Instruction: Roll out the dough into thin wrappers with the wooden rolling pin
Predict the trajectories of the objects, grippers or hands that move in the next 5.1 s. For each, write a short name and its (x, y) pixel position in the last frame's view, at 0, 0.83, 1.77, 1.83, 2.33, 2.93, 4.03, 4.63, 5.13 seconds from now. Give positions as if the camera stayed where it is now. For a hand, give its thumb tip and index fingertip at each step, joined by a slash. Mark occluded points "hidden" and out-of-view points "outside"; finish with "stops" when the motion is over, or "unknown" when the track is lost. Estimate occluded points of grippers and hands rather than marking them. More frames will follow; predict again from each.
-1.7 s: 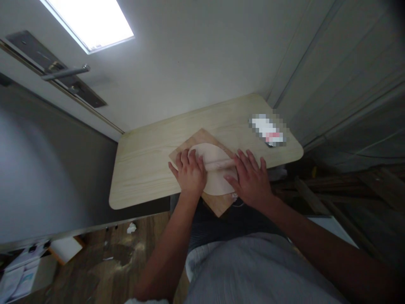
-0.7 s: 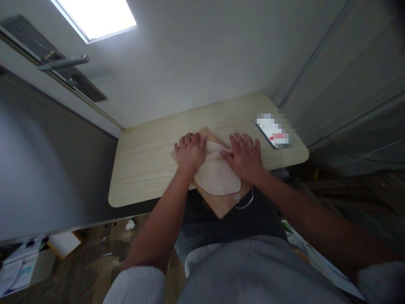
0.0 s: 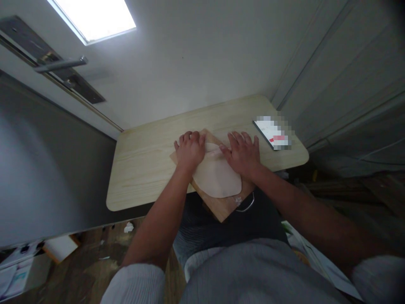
wooden rolling pin: (214, 149) (217, 150) (215, 149) (214, 148) (211, 143) (209, 133) (216, 154) (234, 161) (249, 158)
left hand: (204, 136)/(200, 134) (209, 149)/(203, 140) (208, 149)/(202, 139) (208, 147)/(203, 137) (205, 135)/(201, 128) (203, 129)/(202, 127) (211, 154)/(207, 144) (218, 169)/(218, 159) (190, 157)/(186, 150)
right hand: (222, 146)/(228, 135) (222, 145)/(227, 137) (218, 157)/(218, 142) (217, 155)/(218, 140) (212, 143)/(215, 130) (209, 134)/(211, 124) (219, 164)/(219, 149) (245, 167)/(244, 159) (257, 174)/(258, 176)

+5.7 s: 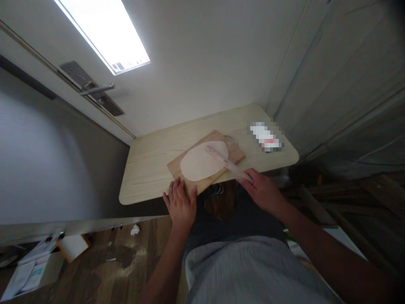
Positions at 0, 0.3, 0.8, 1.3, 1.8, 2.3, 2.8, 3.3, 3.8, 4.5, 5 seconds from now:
wooden rolling pin: (230, 165) (223, 180) (226, 178) (237, 172) (232, 178) (217, 184) (221, 184) (227, 176) (229, 178) (227, 159) (225, 161)
left hand: (194, 189)/(186, 181) (192, 181)/(188, 176) (217, 151)/(217, 146) (226, 138)/(224, 137) (217, 154)/(216, 145) (196, 154)/(197, 149) (204, 152)/(205, 147) (210, 143)/(210, 139) (205, 160)/(205, 153) (207, 141)/(204, 138) (211, 147)/(206, 140)
right hand: (240, 179)/(242, 179) (234, 194)/(236, 194) (237, 192)/(241, 190) (252, 179)/(252, 182) (246, 189)/(248, 193) (231, 201)/(231, 201) (235, 199)/(240, 208) (246, 180)/(248, 185) (247, 180)/(247, 181) (242, 156)/(244, 155) (240, 156)/(244, 160)

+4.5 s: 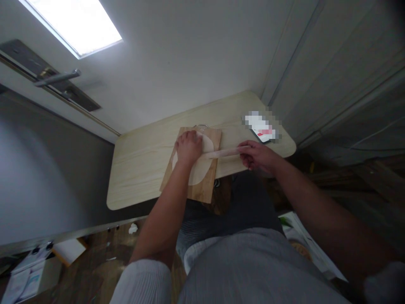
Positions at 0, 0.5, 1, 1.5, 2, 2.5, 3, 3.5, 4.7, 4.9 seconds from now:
wooden rolling pin: (221, 154) (219, 157) (222, 161) (225, 162) (228, 172) (221, 176) (221, 173) (228, 165) (227, 160) (227, 157)
left hand: (200, 136)/(196, 133) (203, 142)/(199, 134) (205, 151)/(200, 140) (211, 162)/(202, 150) (221, 181)/(203, 162) (197, 164)/(192, 151) (209, 149)/(208, 139) (220, 135)/(217, 128) (219, 127)/(217, 122) (220, 123)/(218, 119)
right hand: (237, 150)/(239, 149) (235, 150)/(239, 154) (237, 156)/(239, 156) (238, 162)/(242, 157) (243, 175)/(245, 171) (234, 188)/(241, 191) (233, 186)/(238, 190) (238, 174)/(243, 180) (237, 169)/(236, 171) (239, 166)/(236, 170)

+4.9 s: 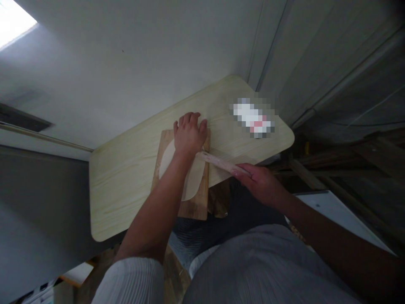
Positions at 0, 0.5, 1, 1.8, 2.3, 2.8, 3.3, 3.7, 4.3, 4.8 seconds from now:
wooden rolling pin: (220, 162) (214, 172) (210, 184) (215, 173) (216, 168) (218, 172) (220, 165) (218, 166) (223, 164) (224, 164)
left hand: (205, 122)/(202, 117) (192, 130)/(193, 128) (186, 148)/(187, 139) (197, 128)/(195, 124) (192, 132)/(194, 132) (198, 135)/(200, 134) (205, 128)/(204, 125) (206, 130)/(205, 131) (208, 123)/(204, 130) (207, 121)/(203, 130)
right hand: (234, 172)/(232, 175) (228, 183)/(227, 184) (225, 198)/(225, 198) (233, 183)/(229, 183) (231, 183)/(234, 186) (233, 186)/(232, 182) (236, 179)/(234, 177) (234, 183)/(233, 179) (238, 177)/(238, 171) (239, 177)/(237, 171)

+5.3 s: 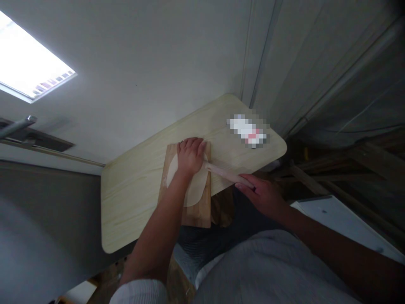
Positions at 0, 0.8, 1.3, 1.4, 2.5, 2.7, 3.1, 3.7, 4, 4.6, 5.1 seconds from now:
wooden rolling pin: (223, 173) (225, 168) (225, 167) (225, 169) (228, 164) (226, 166) (221, 174) (218, 178) (224, 175) (223, 190) (225, 189)
left hand: (203, 144)/(204, 142) (208, 137)/(205, 143) (208, 137)/(205, 142) (207, 139)/(205, 141) (212, 133)/(210, 134) (210, 136)/(209, 133) (201, 152)/(201, 144) (205, 192)/(184, 176) (203, 208)/(192, 187) (189, 210)/(183, 190) (207, 167)/(205, 156)
right hand: (238, 185)/(237, 179) (240, 177)/(239, 175) (241, 177)/(239, 175) (240, 179)/(238, 176) (243, 172)/(242, 171) (242, 176)/(241, 174) (239, 186)/(238, 181) (235, 194)/(235, 192) (241, 193)/(239, 189) (242, 205)/(242, 203) (243, 199)/(242, 196)

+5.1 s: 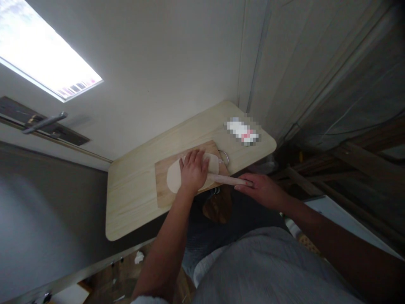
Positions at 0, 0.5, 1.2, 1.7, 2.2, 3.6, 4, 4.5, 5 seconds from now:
wooden rolling pin: (221, 179) (227, 172) (227, 172) (228, 168) (226, 163) (229, 166) (230, 163) (229, 163) (229, 158)
left hand: (206, 160)/(203, 151) (210, 150)/(207, 143) (209, 152)/(206, 145) (211, 155)/(209, 149) (213, 147)/(210, 141) (220, 148)/(212, 141) (219, 141)/(211, 143) (218, 142)/(210, 145) (216, 137)/(211, 144)
right hand: (236, 187)/(236, 186) (241, 173)/(240, 174) (242, 175)/(243, 173) (243, 169)/(243, 165) (241, 162)/(243, 160) (242, 168)/(245, 168) (243, 164)/(246, 165) (245, 166)/(247, 164) (245, 160)/(246, 160)

